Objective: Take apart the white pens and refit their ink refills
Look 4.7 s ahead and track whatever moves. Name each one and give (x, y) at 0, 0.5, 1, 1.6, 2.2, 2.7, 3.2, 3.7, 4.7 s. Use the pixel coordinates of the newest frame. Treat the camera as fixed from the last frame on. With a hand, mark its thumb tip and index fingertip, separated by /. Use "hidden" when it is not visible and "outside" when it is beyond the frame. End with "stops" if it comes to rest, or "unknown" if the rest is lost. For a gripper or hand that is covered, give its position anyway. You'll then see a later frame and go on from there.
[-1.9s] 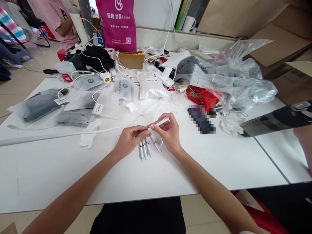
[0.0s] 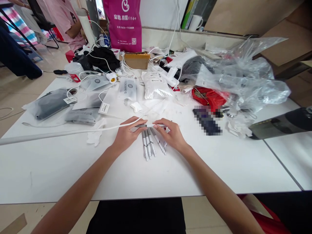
white pen with grey grip: (149, 126) (148, 127) (148, 127) (153, 124) (156, 125) (167, 118) (183, 117) (184, 116) (195, 122)
left hand: (147, 127)/(149, 123) (147, 127)/(148, 126) (147, 127)/(148, 126) (144, 121)/(144, 123) (145, 124)/(144, 121) (150, 129)/(150, 124) (147, 126)/(148, 125) (146, 127)/(148, 126) (147, 129)/(150, 129)
right hand: (153, 126)/(153, 125) (153, 129)/(155, 128) (153, 130)/(154, 127) (156, 126)/(156, 126) (157, 123)/(160, 128) (174, 109)/(170, 115) (200, 105)/(193, 120) (202, 103)/(193, 118) (212, 105)/(203, 120)

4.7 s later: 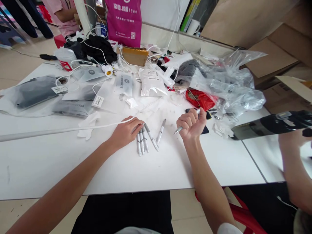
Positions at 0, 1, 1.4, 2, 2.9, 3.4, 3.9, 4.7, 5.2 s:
white pen with grey grip: (187, 122) (180, 114) (181, 113) (193, 116) (176, 134) (165, 127) (167, 125) (167, 122) (167, 122)
left hand: (142, 125)/(145, 125) (143, 126)/(146, 126) (143, 126)/(146, 127) (142, 126)/(145, 126) (142, 126)/(144, 126) (145, 129)/(147, 124) (144, 130)/(146, 126) (139, 129)/(140, 125) (137, 128)/(138, 123)
right hand: (204, 106)/(195, 120) (200, 101)/(189, 112) (200, 104)/(191, 112) (216, 107)/(205, 116) (171, 136)/(170, 131) (157, 133)/(158, 127) (162, 131)/(161, 125) (160, 135)/(161, 130) (144, 137)/(145, 134)

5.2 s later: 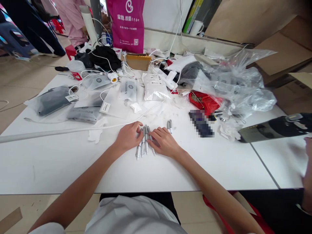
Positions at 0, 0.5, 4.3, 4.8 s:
white pen with grey grip: (139, 144) (140, 133) (132, 112) (134, 113)
left hand: (141, 131)/(142, 127) (142, 128)/(141, 128) (130, 113)/(135, 118) (135, 116)/(133, 119)
right hand: (148, 140)/(148, 137) (155, 125)/(151, 124) unknown

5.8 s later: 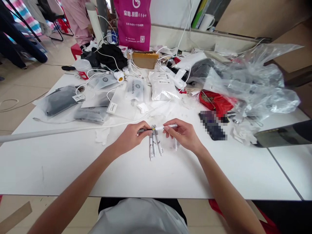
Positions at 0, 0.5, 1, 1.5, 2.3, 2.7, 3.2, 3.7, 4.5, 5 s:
white pen with grey grip: (158, 129) (155, 133) (155, 136) (156, 133) (175, 131) (175, 131) (170, 134) (173, 133) (149, 136) (150, 136)
thin black ink refill: hidden hidden hidden (154, 133) (157, 128) (157, 127) (155, 131) (155, 129) (154, 138) (153, 136)
left hand: (153, 132)/(151, 133) (150, 135)/(151, 135) (150, 138)/(151, 138) (148, 134)/(151, 134) (145, 130)/(146, 127) (143, 128)/(144, 130) (145, 133)/(152, 129) (144, 132)/(151, 127) (154, 137)/(149, 137) (153, 137)/(151, 137)
right hand: (165, 128)/(164, 127) (163, 138)/(156, 134) (158, 139)/(153, 136) (161, 136)/(158, 137) (171, 131)/(168, 133) (171, 131)/(169, 133) (167, 133)/(164, 135) (169, 132)/(166, 134) (158, 140)/(156, 141) (159, 139)/(157, 140)

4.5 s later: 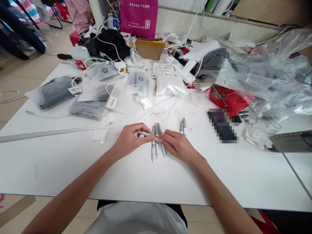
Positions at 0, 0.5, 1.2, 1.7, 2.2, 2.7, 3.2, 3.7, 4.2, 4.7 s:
white pen with grey grip: (151, 136) (152, 135) (158, 135) (156, 118) (157, 115) (158, 116) (159, 114) (159, 123) (168, 112) (164, 118)
left hand: (158, 138)/(151, 137) (156, 137)/(154, 137) (153, 138)/(162, 136) (152, 129)/(155, 133) (150, 127)/(156, 128) (150, 130)/(157, 129) (151, 129)/(156, 131) (151, 130)/(154, 132) (151, 130)/(155, 131) (150, 130)/(152, 135)
right hand: (162, 140)/(158, 141) (162, 140)/(160, 140) (166, 138)/(158, 136) (151, 126)/(152, 116) (154, 120)/(152, 108) (155, 121)/(152, 109) (155, 121)/(152, 107) (151, 125)/(150, 125) (157, 116)/(161, 118) (154, 123)/(156, 125)

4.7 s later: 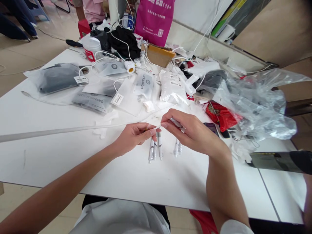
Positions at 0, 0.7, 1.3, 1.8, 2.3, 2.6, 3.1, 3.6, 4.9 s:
white pen with grey grip: (172, 122) (170, 123) (169, 125) (170, 125) (175, 116) (182, 106) (164, 115) (165, 131) (160, 132)
left hand: (157, 131)/(157, 136) (159, 132)/(158, 136) (153, 124)/(160, 136) (156, 128)/(160, 132) (156, 126)/(157, 135) (156, 125)/(159, 134) (155, 125)/(159, 133) (160, 137)/(162, 144) (159, 136)/(159, 133)
right hand: (163, 125)/(164, 128) (162, 126)/(163, 129) (162, 127)/(163, 130) (161, 129)/(161, 129) (167, 120)/(162, 112) (188, 98)/(183, 89) (167, 113)/(166, 105) (168, 129)/(176, 120) (166, 130)/(167, 124)

